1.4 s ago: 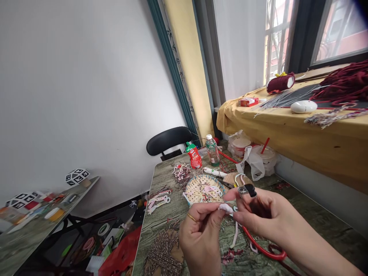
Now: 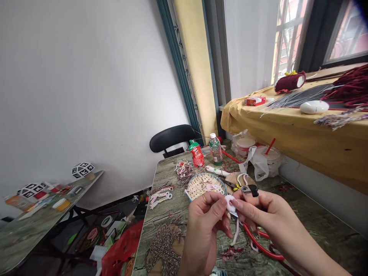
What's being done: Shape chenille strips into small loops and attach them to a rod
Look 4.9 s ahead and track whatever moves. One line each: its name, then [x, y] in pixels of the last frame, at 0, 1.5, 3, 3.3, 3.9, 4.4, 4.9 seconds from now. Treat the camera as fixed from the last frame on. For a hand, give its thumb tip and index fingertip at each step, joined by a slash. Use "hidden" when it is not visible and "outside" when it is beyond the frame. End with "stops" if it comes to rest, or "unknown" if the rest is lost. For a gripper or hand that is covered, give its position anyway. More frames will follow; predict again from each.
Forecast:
small pink chenille loop: [230, 203] [241, 218] [239, 210] [237, 204] [235, 199] [219, 197] [203, 209]
long black and orange lighter: hidden hidden hidden hidden [256, 196] [264, 197] [262, 194]
left hand: [228, 198]/[231, 207] [233, 211]/[234, 223] [232, 203]/[234, 215] [229, 196]/[233, 209] [229, 195]/[229, 200] [216, 195]/[218, 196] [205, 206]/[205, 209]
right hand: [229, 202]/[240, 216] [232, 228]/[233, 213] [237, 217]/[232, 212] [234, 211]/[230, 202] [238, 199]/[233, 187] [269, 198]/[268, 198] [265, 195]/[265, 194]

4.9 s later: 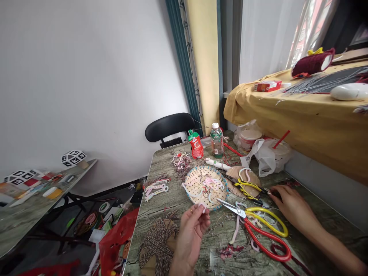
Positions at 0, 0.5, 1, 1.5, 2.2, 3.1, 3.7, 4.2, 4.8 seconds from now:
small pink chenille loop: [203, 209] [191, 204] [187, 199] [187, 199] [173, 181] [185, 173] [190, 139] [172, 141] [192, 148]
red-handled scissors: [258, 232] [251, 235] [258, 206] [257, 209] [257, 204] stops
yellow-handled scissors: [262, 219] [262, 215] [267, 213] [269, 211] [272, 208] stops
pink chenille strip: [210, 182] [210, 182] [210, 182] [210, 182] [210, 173] [222, 113] [196, 161] [207, 159] [207, 152]
pastel multicolour chenille strip: hidden hidden hidden hidden [212, 178] [228, 126] [195, 168] [212, 166] [207, 160]
left hand: [205, 205]/[204, 209] [193, 203]/[193, 207] [190, 200]/[188, 200] [190, 199]/[188, 199] [175, 180]/[174, 181] [190, 172]/[187, 173] [196, 138]/[195, 139] [177, 138]/[176, 142] [202, 148]/[195, 149]
right hand: [269, 192]/[269, 190] [230, 204]/[227, 203] [246, 180]/[247, 176] [245, 180]/[247, 177] [208, 164]/[211, 166] [224, 95]/[222, 104] [192, 148]/[191, 152] [203, 147]/[203, 152] [199, 144]/[205, 149]

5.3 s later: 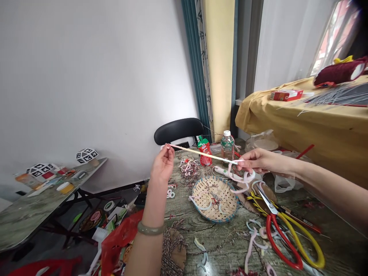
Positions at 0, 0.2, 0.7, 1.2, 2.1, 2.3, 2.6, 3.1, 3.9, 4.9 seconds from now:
small pink chenille loop: [167, 146] [159, 144] [180, 140] [189, 141] [204, 142] [197, 132] [187, 124] [201, 124] [198, 129] [205, 125]
pink chenille strip: [244, 180] [248, 183] [234, 172] [222, 195] stops
pastel multicolour chenille strip: [202, 154] [206, 157] [191, 160] [199, 165] [204, 169] [205, 160] [202, 154] [209, 151] [208, 152] [225, 162]
pastel multicolour chenille strip: [201, 206] [201, 206] [201, 206] [190, 199] [215, 157] [209, 150] [214, 146] [207, 148] [237, 164] [225, 171]
left hand: [167, 147]/[166, 145] [158, 145]/[159, 143] [187, 141]/[183, 141] [195, 141]/[191, 142] [208, 144]/[204, 144] [203, 134]/[198, 135] [196, 125]/[189, 128] [209, 126]/[204, 128] [206, 130]/[202, 132] [212, 125]/[212, 129]
right hand: [237, 165]/[240, 173] [249, 171]/[253, 181] [230, 158]/[228, 164] [190, 200]/[191, 194] [206, 160]/[211, 164] [216, 160]/[218, 166] [239, 159]/[236, 165] [214, 164]/[212, 155] [253, 134]/[257, 138] [221, 132]/[221, 137]

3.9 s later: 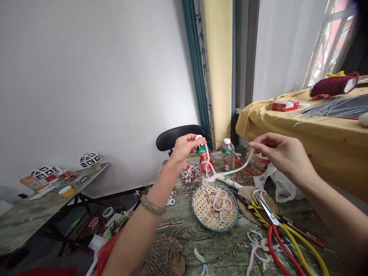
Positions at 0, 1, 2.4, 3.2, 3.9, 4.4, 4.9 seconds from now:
small pink chenille loop: [199, 137] [205, 134] [219, 147] [223, 169] [221, 189] [223, 193] [214, 160]
pink chenille strip: [222, 202] [222, 202] [222, 202] [222, 202] [222, 202] [223, 203] [218, 180]
pastel multicolour chenille strip: [208, 159] [223, 169] [227, 169] [234, 142] [247, 128] [271, 136] [245, 178]
pastel multicolour chenille strip: [230, 172] [220, 177] [220, 174] [230, 153] [239, 143] [268, 153] [247, 191]
left hand: [206, 138]/[202, 140] [211, 134]/[212, 137] [224, 148]/[223, 147] [229, 171]/[223, 171] [222, 187]/[223, 186] [224, 191]/[222, 188] [220, 165]/[216, 162]
right hand: [250, 143]/[254, 147] [219, 141]/[220, 146] [221, 139]/[222, 140] [243, 101]/[241, 103] [264, 73]/[262, 73] [277, 91]/[280, 94] [236, 148]/[236, 145]

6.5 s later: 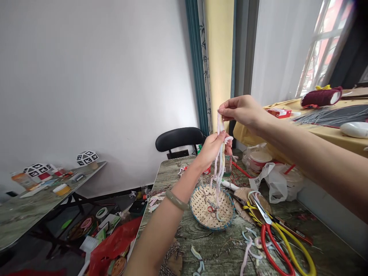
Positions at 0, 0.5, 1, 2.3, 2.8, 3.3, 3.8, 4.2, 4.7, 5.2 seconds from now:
small pink chenille loop: [228, 140] [232, 179] [228, 191] [198, 162] [220, 146] [209, 148] [193, 144] [188, 139] [194, 141] [209, 145]
pink chenille strip: [219, 157] [233, 150] [237, 153] [250, 143] [227, 155] [214, 150] [194, 161] [196, 153] [196, 156] [209, 167]
pastel multicolour chenille strip: [222, 163] [236, 144] [242, 145] [255, 138] [231, 147] [236, 141] [246, 145] [234, 152] [213, 210] [213, 210]
pastel multicolour chenille strip: [220, 170] [234, 153] [238, 153] [253, 149] [231, 161] [233, 152] [246, 157] [234, 165] [213, 210] [213, 210]
left hand: [227, 130]/[229, 141] [233, 171]/[235, 180] [230, 184]/[236, 188] [201, 160]/[203, 160] [229, 151]/[222, 146] [216, 151]/[211, 148] [193, 139]/[194, 137] [188, 136]/[189, 135] [199, 142]/[195, 141] [215, 147]/[209, 146]
right hand: [215, 112]/[221, 114] [240, 94]/[239, 95] [256, 90]/[254, 91] [252, 90]/[252, 91] [228, 105]/[229, 106] [239, 100]/[236, 103] [249, 102]/[246, 105] [237, 111]/[236, 112] [218, 159]/[216, 161] [210, 150]/[211, 159]

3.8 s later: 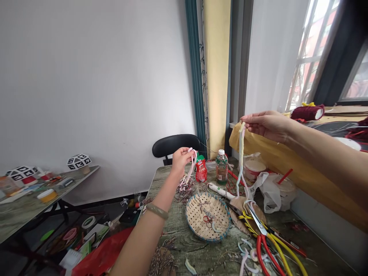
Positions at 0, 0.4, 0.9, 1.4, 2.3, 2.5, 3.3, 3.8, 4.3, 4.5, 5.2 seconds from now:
small pink chenille loop: [190, 150] [186, 145] [192, 148] [206, 152] [219, 173] [221, 175] [222, 174] [225, 179] [229, 173] [231, 174] [225, 169]
pink chenille strip: [191, 167] [193, 159] [194, 163] [206, 174] [224, 193] [220, 194] [232, 200] [224, 204] [222, 198] [223, 185] [222, 183]
pastel multicolour chenille strip: [241, 153] [230, 160] [209, 218] stops
pastel multicolour chenille strip: [241, 165] [230, 172] [209, 218] stops
left hand: [191, 145]/[192, 144] [186, 143]/[188, 142] [197, 149]/[193, 148] [212, 154]/[207, 153] [223, 175]/[219, 170] [224, 177]/[223, 174] [225, 174]/[226, 175] [228, 173]/[228, 178] [228, 172]/[226, 178] [229, 168]/[224, 175] [227, 166]/[226, 172]
right hand: [244, 113]/[241, 116] [233, 121]/[232, 122] [215, 166]/[213, 168] [208, 157]/[208, 165] [223, 174]/[221, 176] [225, 177]/[220, 179] [227, 179]/[224, 176] [226, 178]/[223, 178] [232, 168]/[234, 175] [234, 169]/[236, 178] [226, 179]/[223, 186]

